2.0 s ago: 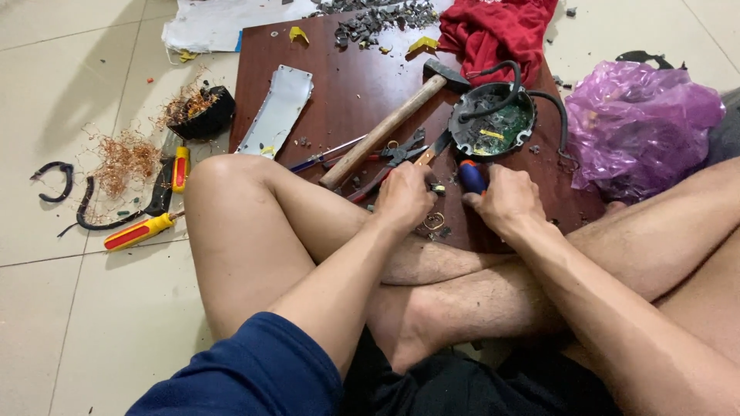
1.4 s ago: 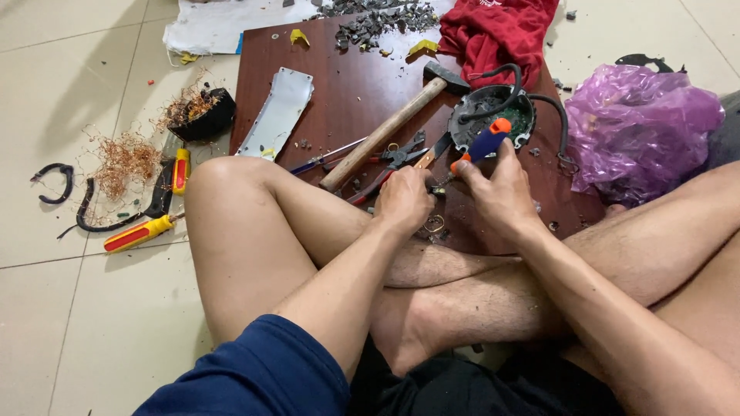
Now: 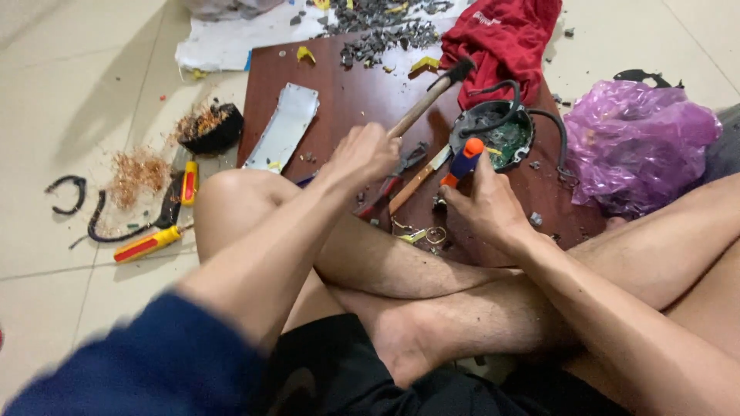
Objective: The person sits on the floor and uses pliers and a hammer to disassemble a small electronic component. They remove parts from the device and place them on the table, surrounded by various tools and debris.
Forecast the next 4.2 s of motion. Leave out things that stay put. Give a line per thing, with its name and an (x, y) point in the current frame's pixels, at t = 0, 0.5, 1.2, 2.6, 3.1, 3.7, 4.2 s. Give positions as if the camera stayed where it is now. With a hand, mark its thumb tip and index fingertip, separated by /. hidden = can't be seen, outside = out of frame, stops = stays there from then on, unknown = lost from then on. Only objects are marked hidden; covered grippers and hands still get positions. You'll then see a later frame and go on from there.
wooden-handled hammer: (419, 109) (426, 129) (425, 167) (430, 173) (420, 193) (416, 173) (394, 143)
blue and orange screwdriver: (459, 170) (448, 173) (458, 175) (461, 177) (457, 182) (476, 170) (486, 166)
left hand: (399, 155)/(388, 162) (384, 236)/(354, 262) (385, 261)/(364, 287) (393, 252)/(370, 281) (387, 270)/(362, 294) (387, 249)/(366, 280) (373, 195)/(363, 211)
right hand: (445, 190)/(464, 165) (437, 188)/(454, 171) (443, 195)/(462, 174) (452, 197)/(463, 185) (448, 202)/(459, 186) (455, 187)/(466, 183) (462, 183)/(482, 180)

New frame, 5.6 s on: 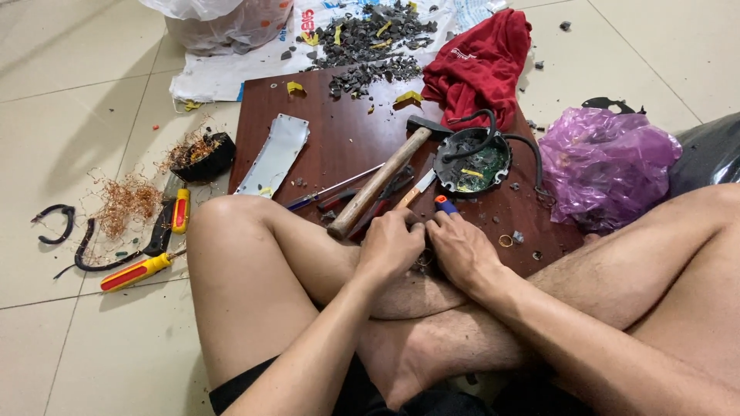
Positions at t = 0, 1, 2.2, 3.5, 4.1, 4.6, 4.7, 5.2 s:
blue and orange screwdriver: (446, 208) (451, 217) (421, 212) stops
left hand: (421, 225)/(422, 224) (421, 235)/(423, 237) (400, 248)/(406, 243) (437, 234)/(434, 224) (423, 223)/(419, 219) (423, 222)/(421, 223) (422, 220)/(422, 222) (426, 230)/(425, 210)
right hand: (444, 241)/(435, 236) (467, 234)/(471, 216) (451, 241)/(454, 233) (428, 226)/(429, 218) (436, 214)/(430, 216) (433, 219)/(427, 218) (434, 218)/(427, 217) (438, 221)/(434, 211)

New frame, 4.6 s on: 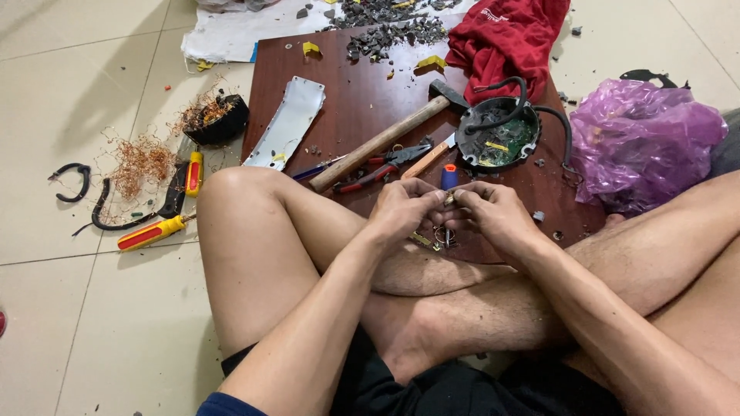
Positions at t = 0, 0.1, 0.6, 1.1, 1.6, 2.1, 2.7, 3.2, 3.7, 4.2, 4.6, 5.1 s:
red-handled pliers: (386, 165) (386, 165) (386, 165) (386, 165) (386, 165) (386, 165) (386, 165) (395, 159) (440, 153) (447, 175) (451, 173) (444, 174)
small black and yellow electronic component: (450, 198) (449, 198) (447, 195) (444, 196) (441, 196) (442, 194) (453, 192) (475, 162) (478, 162) stops
left hand: (441, 197)/(440, 197) (441, 194)/(440, 196) (444, 205)/(444, 184) (448, 206)/(440, 193) (442, 211)/(441, 190) (447, 206)/(438, 186) (425, 187)/(431, 179) (371, 174)/(368, 160) (410, 177)/(413, 154) (403, 209)/(424, 171) (414, 204)/(426, 163) (406, 207)/(421, 174)
right hand: (453, 194)/(446, 193) (453, 193)/(445, 192) (456, 196)/(453, 186) (452, 196)/(443, 190) (450, 195)/(445, 194) (454, 196)/(446, 186) (454, 185)/(454, 187) (474, 161)/(475, 185) (487, 155)/(490, 166) (490, 152)/(487, 168) (487, 157)/(478, 170) (483, 165)/(484, 169)

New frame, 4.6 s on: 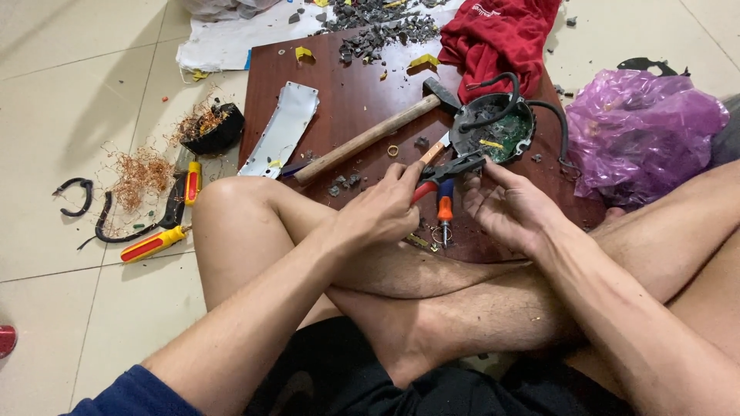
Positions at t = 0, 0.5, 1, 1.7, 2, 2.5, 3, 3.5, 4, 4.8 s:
red-handled pliers: (434, 177) (430, 177) (429, 173) (458, 147) (450, 150) (445, 147) (442, 146) (446, 148) (447, 161) (443, 168)
small black and yellow electronic component: (481, 163) (477, 162) (471, 154) (468, 105) (459, 111) (453, 113) (450, 109) (455, 108) (456, 125) (484, 158)
left hand: (410, 205)/(421, 162) (402, 208)/(416, 174) (408, 212)/(413, 185) (461, 190)/(446, 168) (450, 195)/(441, 175) (446, 196)/(439, 178) (445, 192)/(441, 173) (482, 178)/(466, 179) (456, 197)/(453, 197) (432, 197)/(425, 177)
right hand: (482, 155)/(475, 168) (479, 162)/(480, 166) (486, 156)/(473, 159) (421, 236)/(406, 211) (415, 238)/(401, 221) (422, 236)/(413, 234) (424, 228)/(424, 222) (417, 227)/(439, 203) (411, 230)/(418, 226) (490, 163)/(488, 159)

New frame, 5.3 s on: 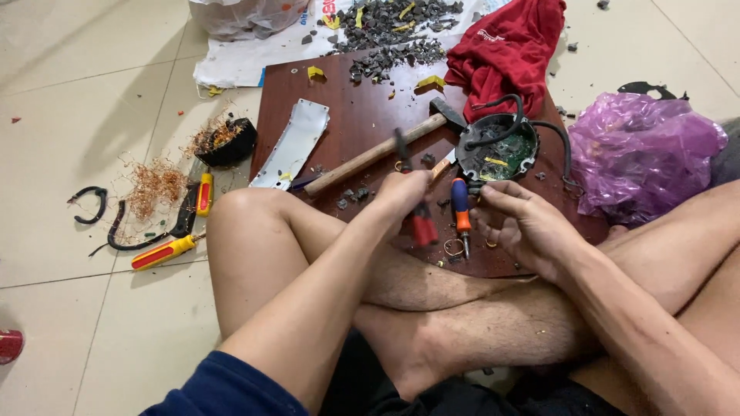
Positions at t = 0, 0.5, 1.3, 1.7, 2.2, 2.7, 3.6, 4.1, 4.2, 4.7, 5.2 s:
blue and orange screwdriver: (461, 214) (461, 214) (461, 214) (461, 214) (461, 214) (459, 198) (516, 171) (510, 170) (507, 174) (500, 188) (476, 197)
red-handled pliers: (413, 187) (396, 184) stops
small black and yellow electronic component: (481, 188) (471, 198) (464, 204) (461, 205) (452, 223) (446, 217) (453, 216) (460, 219) stops
left hand: (439, 181)/(435, 190) (464, 194)/(471, 182) (461, 212)/(455, 196) (461, 216)/(460, 200) (457, 233)/(451, 216) (445, 226)/(451, 217) (455, 226)/(457, 212) (459, 232)/(468, 222) (456, 234)/(466, 222) (457, 227)/(466, 218) (457, 226)/(464, 217)
right hand: (484, 189)/(487, 186) (475, 195)/(471, 189) (469, 202)/(471, 197) (464, 206)/(464, 201) (455, 223)/(454, 222) (470, 214)/(478, 220) (484, 199)/(488, 206) (486, 196)/(496, 192) (484, 199)/(494, 194) (485, 207)/(501, 199) (474, 212)/(487, 203)

